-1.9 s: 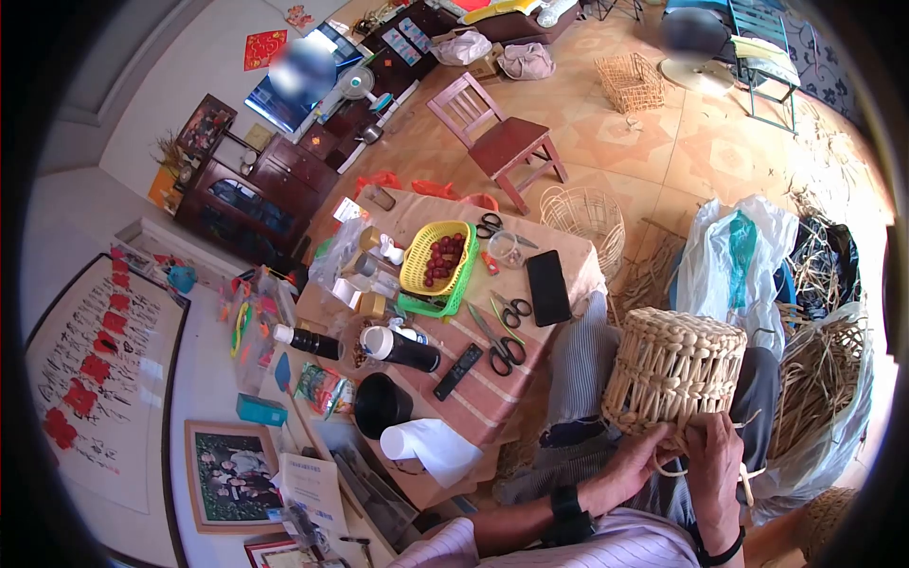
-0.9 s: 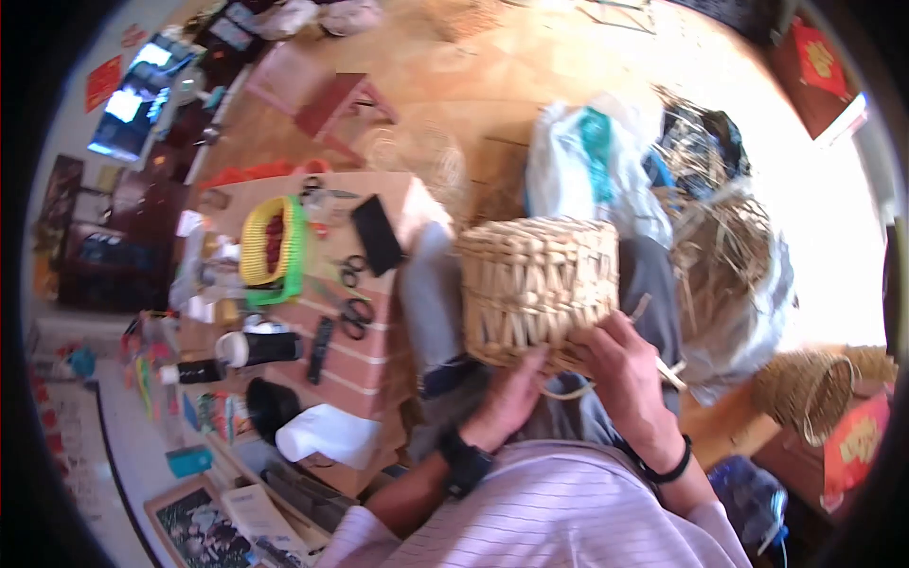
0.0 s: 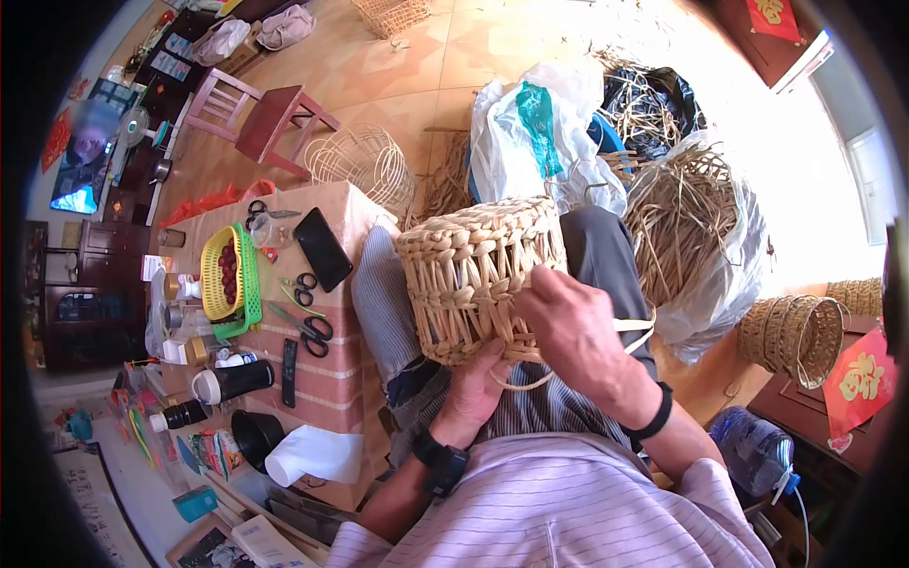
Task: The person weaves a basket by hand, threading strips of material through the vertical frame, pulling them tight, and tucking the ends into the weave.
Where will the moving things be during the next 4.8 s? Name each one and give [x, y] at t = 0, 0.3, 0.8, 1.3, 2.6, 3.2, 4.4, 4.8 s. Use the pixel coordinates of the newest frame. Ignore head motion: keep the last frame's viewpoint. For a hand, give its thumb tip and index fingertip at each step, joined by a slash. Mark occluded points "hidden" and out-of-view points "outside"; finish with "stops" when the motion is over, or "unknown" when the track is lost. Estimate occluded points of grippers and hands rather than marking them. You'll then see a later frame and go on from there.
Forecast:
flat straw weaving strip: [629, 325] [642, 340] [556, 344] [613, 331] [625, 340] [610, 339] [616, 333] [617, 324]
left hand: [496, 342]/[497, 312] [491, 351]/[495, 313] [497, 354]/[492, 316] [496, 339]/[490, 306] [507, 342]/[519, 322] [499, 336]/[510, 315] [519, 334]/[530, 309] [480, 334]/[510, 319]
right hand: [534, 326]/[536, 318] [557, 347]/[559, 339] [555, 343]/[552, 329] [535, 368]/[546, 352] [522, 324]/[521, 318] [518, 340]/[514, 333] [518, 345]/[522, 337] [515, 341]/[523, 333]

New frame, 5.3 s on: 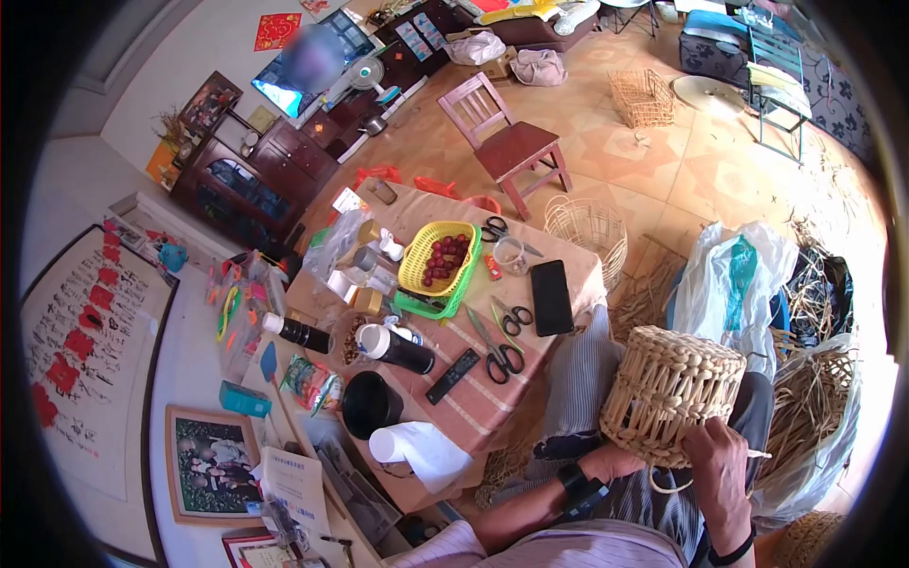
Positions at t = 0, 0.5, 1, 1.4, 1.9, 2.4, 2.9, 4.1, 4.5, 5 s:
flat straw weaving strip: [753, 453] [756, 461] [750, 464] hidden hidden hidden [763, 482] [754, 490] [762, 484] [762, 494]
left hand: [646, 436]/[669, 426] [652, 439]/[667, 426] [651, 444]/[663, 426] [654, 445]/[663, 427] [654, 451]/[665, 430] [653, 444]/[654, 421] [647, 468]/[665, 426] [677, 446]/[679, 423] [671, 457]/[680, 430] [671, 454]/[674, 425]
right hand: [690, 447]/[697, 444] [687, 453]/[695, 445] [686, 451]/[693, 444] [699, 459]/[706, 451] [688, 449]/[696, 445] [704, 444]/[710, 440] [711, 459]/[713, 453] [700, 447]/[705, 434] [697, 462]/[705, 439] [691, 453]/[705, 452]

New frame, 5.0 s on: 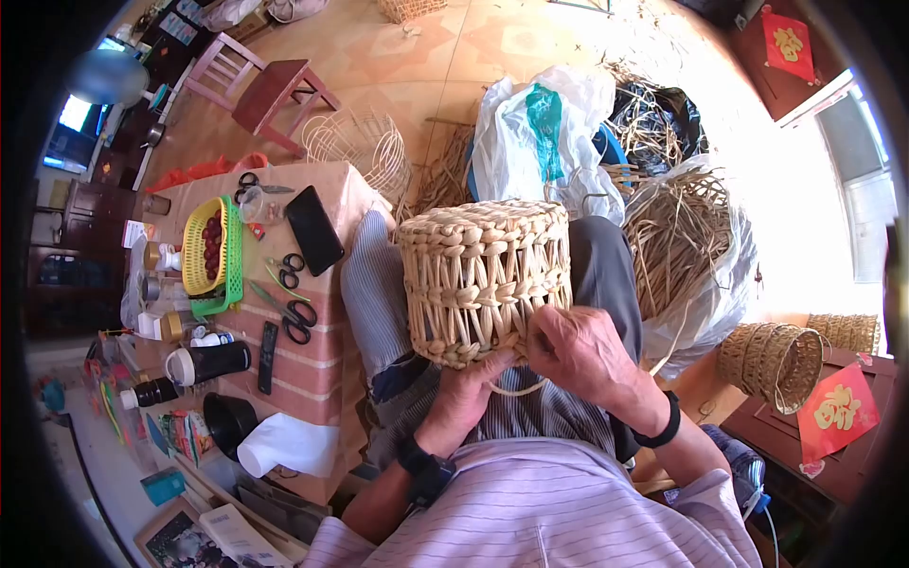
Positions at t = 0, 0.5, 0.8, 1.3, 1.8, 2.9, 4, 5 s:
flat straw weaving strip: [659, 365] [653, 373] [650, 377] [649, 380] [644, 388] [577, 353] [601, 349] [611, 351]
left hand: [506, 353]/[499, 314] [505, 371]/[499, 323] [508, 363]/[498, 323] [507, 357]/[497, 319] [478, 357]/[470, 316] [488, 362]/[476, 316] [498, 362]/[488, 316] [494, 371]/[487, 320]
right hand: [532, 344]/[550, 338] [537, 352]/[539, 344] [544, 358]/[535, 339] [538, 357]/[528, 341] [514, 370]/[504, 361] [627, 344]/[634, 339] [536, 380]/[531, 363] [520, 360]/[519, 338]

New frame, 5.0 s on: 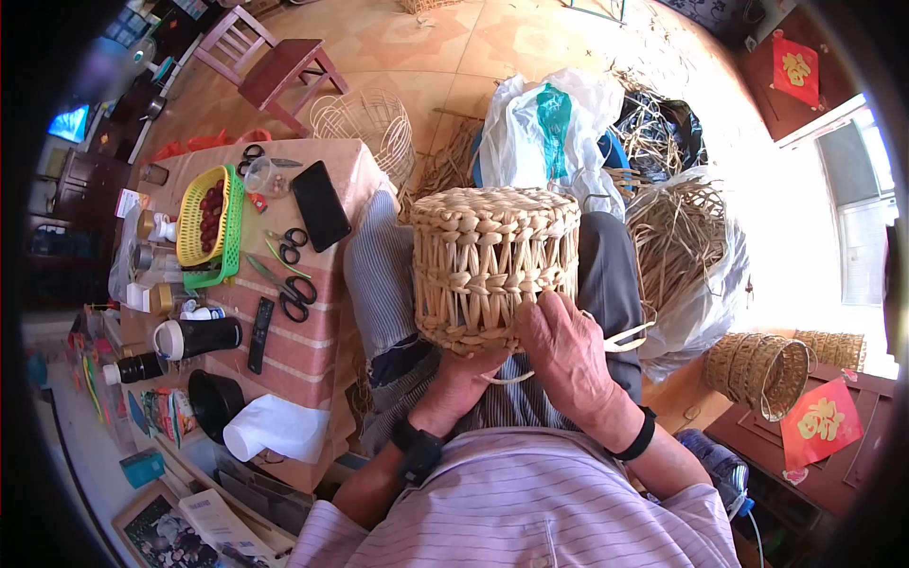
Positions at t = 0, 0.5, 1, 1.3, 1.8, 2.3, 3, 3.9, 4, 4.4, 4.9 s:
flat straw weaving strip: [619, 338] [623, 338] [625, 344] [622, 344] [626, 351] [630, 365] hidden [649, 368] [641, 362] [654, 372] hidden
left hand: [501, 354]/[495, 305] [481, 375]/[498, 317] [482, 371]/[496, 327] [478, 341]/[496, 317] [484, 330]/[497, 311] [510, 337]/[526, 315] [513, 347]/[526, 321] [496, 331]/[513, 311] [509, 338]/[516, 313] [497, 326]/[508, 308] [499, 338]/[508, 318]
right hand: [531, 343]/[531, 321] [538, 343]/[527, 323] [530, 332]/[525, 321] [527, 321]/[529, 305] [532, 345]/[531, 328] [531, 316]/[537, 307] [528, 320]/[536, 319] [541, 346]/[548, 341] stops

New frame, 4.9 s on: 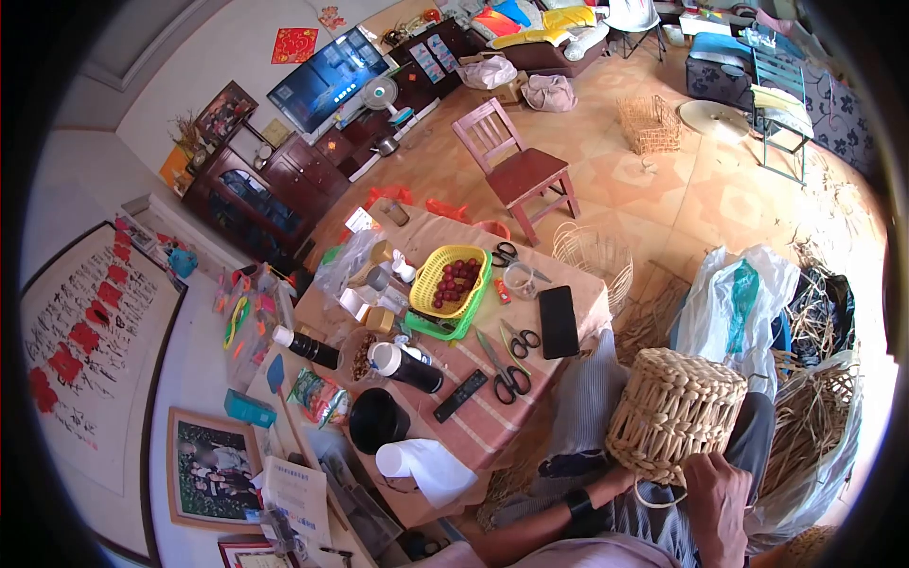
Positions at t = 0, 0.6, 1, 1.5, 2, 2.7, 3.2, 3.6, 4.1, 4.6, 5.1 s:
flat straw weaving strip: hidden hidden hidden hidden [748, 502] [682, 478] [704, 494] [759, 490] [708, 482] [715, 483] [737, 476]
left hand: [645, 476]/[658, 463] [647, 471]/[659, 455] [646, 472]/[656, 455] [630, 458]/[633, 437] [647, 480]/[653, 459] [655, 468]/[668, 460] [646, 468]/[660, 455] [638, 474]/[656, 442] [665, 463]/[663, 440] [663, 467]/[667, 437] [657, 480]/[666, 453]
right hand: [689, 474]/[695, 474] [686, 468]/[693, 473] [690, 459]/[694, 459] [692, 463]/[700, 458] [699, 475]/[703, 469] [692, 474]/[698, 465] [736, 495]/[746, 468] unknown

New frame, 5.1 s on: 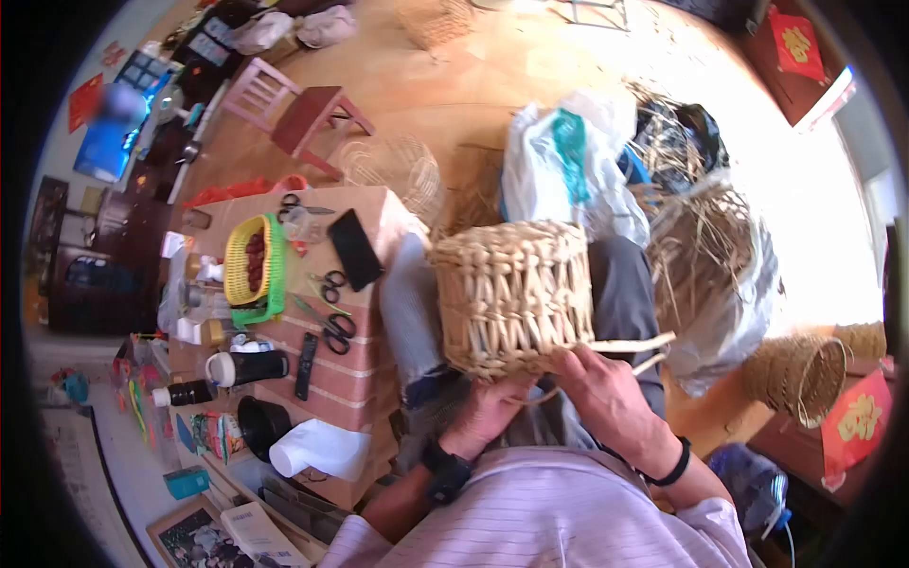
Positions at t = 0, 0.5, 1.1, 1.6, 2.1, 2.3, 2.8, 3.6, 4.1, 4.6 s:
flat straw weaving strip: [619, 345] [647, 356] [656, 342] [640, 350] [652, 337] [642, 342] [635, 360] [646, 372] stops
left hand: [524, 375]/[525, 339] [529, 375]/[536, 338] [526, 375]/[529, 327] [523, 383]/[526, 331] [495, 380]/[506, 346] [534, 372]/[534, 343] [523, 348]/[546, 331] [518, 341]/[542, 331] stops
right hand: [567, 388]/[565, 373] [565, 379]/[567, 367] [569, 340]/[573, 336] [554, 356]/[558, 342] [559, 339]/[558, 327] [551, 357]/[550, 347] [551, 341]/[547, 332] [552, 342]/[556, 336] [553, 342]/[561, 338] [564, 349]/[569, 346]

